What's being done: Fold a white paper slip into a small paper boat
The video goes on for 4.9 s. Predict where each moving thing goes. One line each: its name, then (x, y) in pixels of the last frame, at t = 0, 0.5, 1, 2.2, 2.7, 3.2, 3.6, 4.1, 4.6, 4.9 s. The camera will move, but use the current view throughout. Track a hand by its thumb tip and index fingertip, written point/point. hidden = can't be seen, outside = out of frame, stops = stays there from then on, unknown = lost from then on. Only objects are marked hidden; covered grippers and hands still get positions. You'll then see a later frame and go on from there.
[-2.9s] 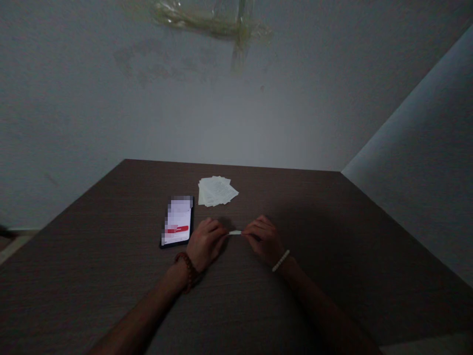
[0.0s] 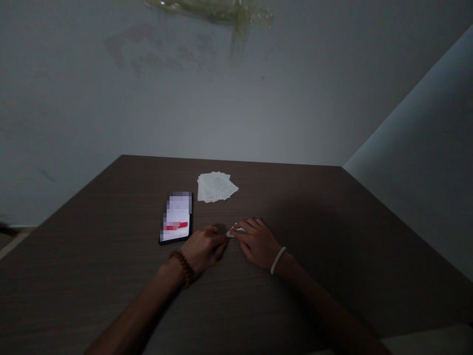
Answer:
left hand: (225, 244)/(226, 248) (223, 234)/(226, 232) (225, 234)/(227, 232) (226, 230)/(229, 237) (226, 231)/(231, 237) (226, 237)/(229, 242) (224, 236)/(230, 234) (223, 238)/(226, 239) (223, 240)/(228, 236) (224, 241)/(227, 240)

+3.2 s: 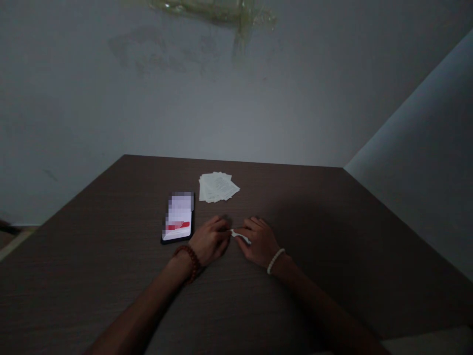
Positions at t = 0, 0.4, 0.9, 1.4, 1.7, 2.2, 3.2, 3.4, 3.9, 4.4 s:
left hand: (228, 237)/(231, 242) (226, 236)/(232, 234) (225, 238)/(228, 239) (225, 239)/(230, 236) (226, 240)/(229, 240) (231, 239)/(236, 240) (233, 242)/(238, 236) (233, 244)/(238, 238) (236, 247)/(237, 242) (236, 243)/(237, 241)
right hand: (237, 237)/(234, 233) (237, 238)/(231, 233) (237, 238)/(230, 232) (237, 238)/(232, 234) (238, 236)/(235, 230) (238, 233)/(244, 224) (241, 230)/(243, 223) (243, 227)/(244, 225) (244, 229)/(244, 227) (244, 229)/(242, 229)

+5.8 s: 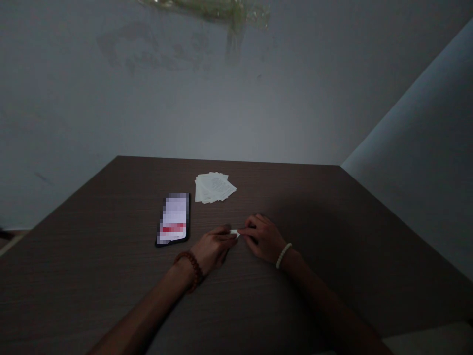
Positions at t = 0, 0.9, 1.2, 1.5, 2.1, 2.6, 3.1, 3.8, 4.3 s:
left hand: (230, 245)/(240, 245) (227, 235)/(227, 241) (230, 239)/(228, 240) (228, 238)/(228, 234) (223, 232)/(227, 228) (223, 230)/(224, 231) (222, 228)/(221, 228) (225, 231)/(221, 240) (224, 231)/(222, 236)
right hand: (246, 236)/(238, 233) (246, 234)/(245, 234) (243, 235)/(240, 233) (243, 235)/(241, 233) (240, 231)/(242, 234) stops

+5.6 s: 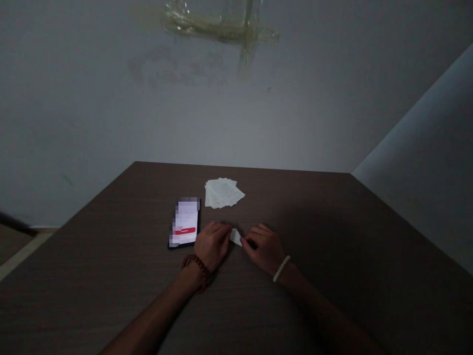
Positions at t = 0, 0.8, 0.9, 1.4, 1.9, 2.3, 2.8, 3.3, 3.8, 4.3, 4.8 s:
left hand: (228, 233)/(233, 232) (234, 238)/(240, 235) (234, 240)/(241, 238) (230, 244)/(238, 244) (238, 247)/(238, 243) (235, 244)/(236, 239) (235, 245)/(240, 240) (236, 243)/(236, 243) (235, 242)/(235, 243) (237, 245)/(235, 243) (236, 246)/(236, 252)
right hand: (243, 239)/(245, 244) (244, 237)/(241, 235) (245, 237)/(241, 236) (248, 243)/(242, 238) (243, 242)/(243, 241) (245, 243)/(242, 233) (244, 245)/(242, 235) (244, 245)/(241, 236) (244, 245)/(237, 237) (245, 244)/(242, 234) (247, 237)/(243, 234)

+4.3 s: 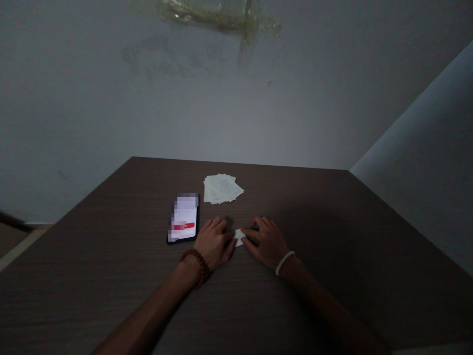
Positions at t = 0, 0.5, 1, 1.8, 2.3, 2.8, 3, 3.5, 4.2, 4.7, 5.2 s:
left hand: (236, 240)/(235, 239) (235, 241)/(235, 247) (235, 239)/(238, 241) (233, 239)/(235, 240) (230, 232)/(234, 233) (233, 240)/(237, 239) (231, 240)/(239, 235) (231, 240)/(230, 243) (235, 243)/(238, 241) (236, 242)/(238, 238) (234, 239)/(233, 241)
right hand: (244, 239)/(241, 230) (246, 232)/(242, 229) (246, 235)/(237, 229) (256, 235)/(243, 229) (253, 244)/(245, 245) (251, 244)/(246, 244) (252, 245)/(245, 243) (250, 242)/(243, 239) (251, 240)/(246, 240) (245, 243)/(242, 238) (246, 239)/(243, 238)

